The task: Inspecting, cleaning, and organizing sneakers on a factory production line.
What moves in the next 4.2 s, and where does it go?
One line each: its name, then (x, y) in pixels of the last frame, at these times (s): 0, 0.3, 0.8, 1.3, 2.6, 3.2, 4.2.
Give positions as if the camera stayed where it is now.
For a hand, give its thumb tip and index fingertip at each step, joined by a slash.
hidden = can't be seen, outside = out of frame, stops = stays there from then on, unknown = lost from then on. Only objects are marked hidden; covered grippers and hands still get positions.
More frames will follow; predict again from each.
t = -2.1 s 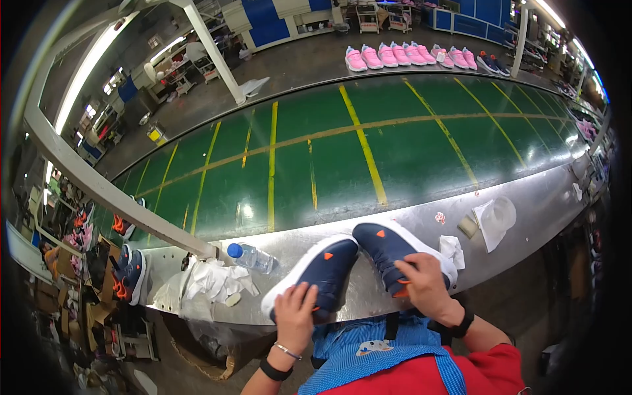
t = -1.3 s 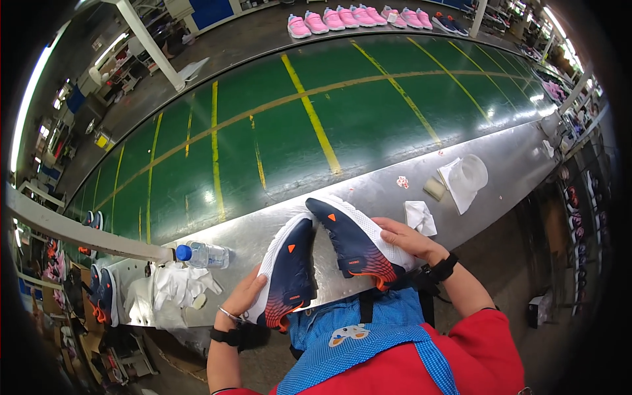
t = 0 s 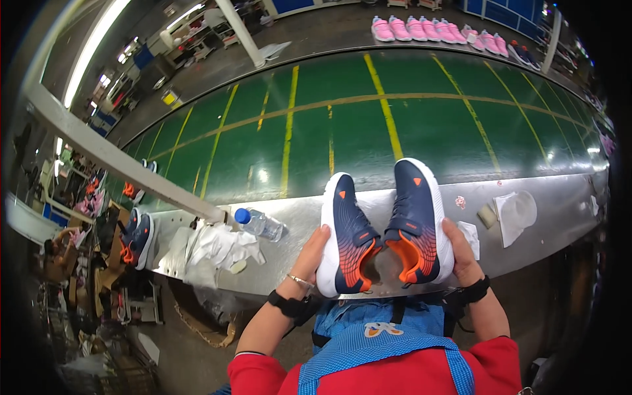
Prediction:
navy and orange sneaker: (346, 237) (344, 235) (344, 232) (341, 231) (355, 233) (446, 162) hidden
navy and orange sneaker: (420, 223) (415, 221) (415, 219) (404, 215) (402, 224) (486, 153) hidden
left hand: (326, 227)/(339, 228) (321, 223)/(340, 224) (319, 225)/(340, 227) (314, 225)/(338, 222) (348, 257)/(344, 239) (355, 258)/(352, 246) (233, 261)/(233, 254)
right hand: (444, 220)/(427, 220) (439, 217)/(426, 216) (439, 217)/(426, 215) (429, 211)/(413, 206) (375, 295)/(368, 271) (474, 199)/(471, 179) unknown

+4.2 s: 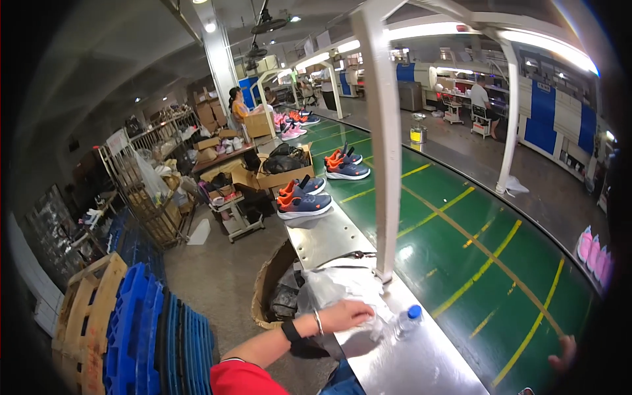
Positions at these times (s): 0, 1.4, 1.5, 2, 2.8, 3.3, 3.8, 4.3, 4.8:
navy and orange sneaker: (301, 189) (295, 208) (289, 212) (399, 268) (443, 391) stops
navy and orange sneaker: (304, 205) (308, 220) (302, 227) (344, 334) outside outside outside outside outside
left hand: (366, 320)/(371, 315) (290, 222)/(287, 219) (280, 228)/(279, 225) (366, 339)/(372, 334) outside outside outside outside outside

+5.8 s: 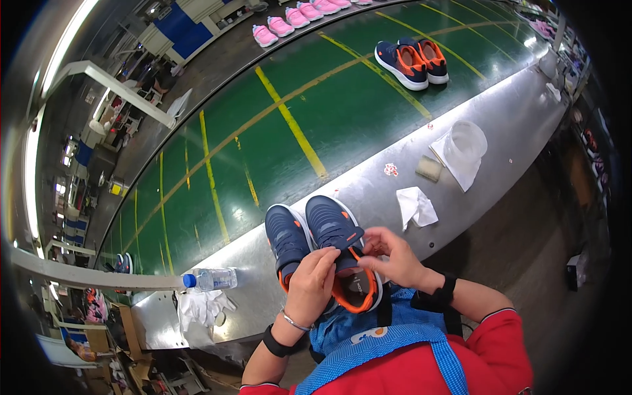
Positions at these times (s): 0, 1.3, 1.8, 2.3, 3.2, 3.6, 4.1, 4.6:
navy and orange sneaker: (289, 249) (289, 249) (289, 249) (289, 249) (294, 261) (293, 261) (286, 265) (291, 262)
left hand: (333, 266)/(337, 251) (345, 278)/(349, 261) (341, 280)/(347, 258) (352, 279)/(357, 254) (289, 262)/(294, 261) (291, 258)/(295, 259) (274, 266)/(281, 270) (280, 265)/(289, 266)
right hand: (362, 260)/(360, 240) (366, 250)/(359, 249) (367, 268)/(357, 264) (369, 290)/(364, 257) (309, 271)/(292, 269) stops

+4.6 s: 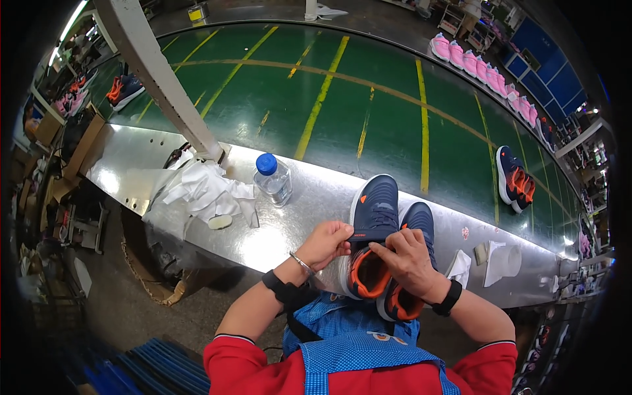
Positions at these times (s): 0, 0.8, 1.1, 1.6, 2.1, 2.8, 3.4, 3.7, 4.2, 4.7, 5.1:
navy and orange sneaker: (372, 235) (373, 235) (373, 231) (366, 229) (362, 241) (356, 238) (349, 235) (351, 235) (357, 238) stops
navy and orange sneaker: (411, 259) (411, 259) (411, 259) (402, 258) (402, 250) (397, 247) (403, 256) (401, 253) stops
left hand: (351, 226)/(355, 233) (356, 250)/(346, 217) (369, 254)/(369, 215) (360, 250)/(347, 220) (352, 265)/(341, 232) (339, 263)/(345, 247) (335, 247)/(340, 240) (335, 245)/(337, 233) (343, 252)/(343, 238) (345, 255)/(348, 239) (346, 254)/(350, 237)
right hand: (387, 258)/(375, 244) (403, 249)/(403, 224) (390, 256)/(392, 234) (409, 281)/(426, 258) (415, 277)/(426, 254) (401, 276)/(414, 255) (409, 282)/(405, 266) (401, 273)/(396, 264) (401, 270)/(396, 261) (396, 272)/(395, 260) (397, 274)/(400, 257)

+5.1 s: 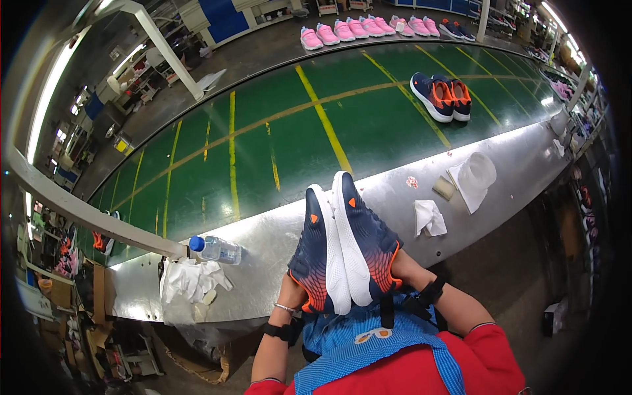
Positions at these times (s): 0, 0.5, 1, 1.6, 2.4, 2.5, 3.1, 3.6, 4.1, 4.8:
navy and orange sneaker: (318, 252) (309, 255) (312, 253) (317, 242) stops
small white wiping cloth: (430, 218) (430, 218) (422, 214) (371, 263) (372, 270) (371, 266) (480, 188) (479, 175) (486, 184) (375, 260)
left hand: (315, 270)/(312, 255) (297, 273)/(285, 263) (292, 275)/(284, 263) (364, 302)/(362, 276) unknown
right hand: (372, 260)/(368, 243) (378, 256)/(386, 240) (428, 212)/(429, 203) (375, 264)/(372, 256) (377, 270)/(370, 261) (377, 265)/(371, 256) (478, 180)/(476, 177) (484, 176)/(480, 173) (486, 177)/(483, 168) (377, 257)/(369, 248)

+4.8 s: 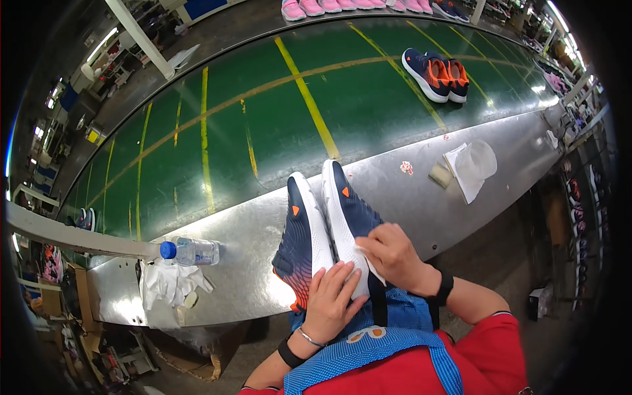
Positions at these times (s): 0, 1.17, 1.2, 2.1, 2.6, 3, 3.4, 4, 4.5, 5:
small white wiping cloth: (368, 260) (344, 214) (344, 209) (353, 235) (389, 262) (379, 290) (442, 212) (430, 212) stops
left hand: (361, 299)/(359, 273) (361, 300)/(357, 275) (360, 300)/(357, 275) (363, 298)/(360, 272) (294, 291)/(281, 271) (287, 286)/(269, 266) (284, 276)/(269, 256) (285, 275)/(279, 264) stops
right hand: (369, 256)/(361, 247) (341, 209)/(340, 207) (340, 205)/(339, 203) (352, 226)/(346, 223) (382, 256)/(377, 249) (385, 286)/(374, 283) (445, 203)/(442, 193) (448, 199)/(453, 186) unknown

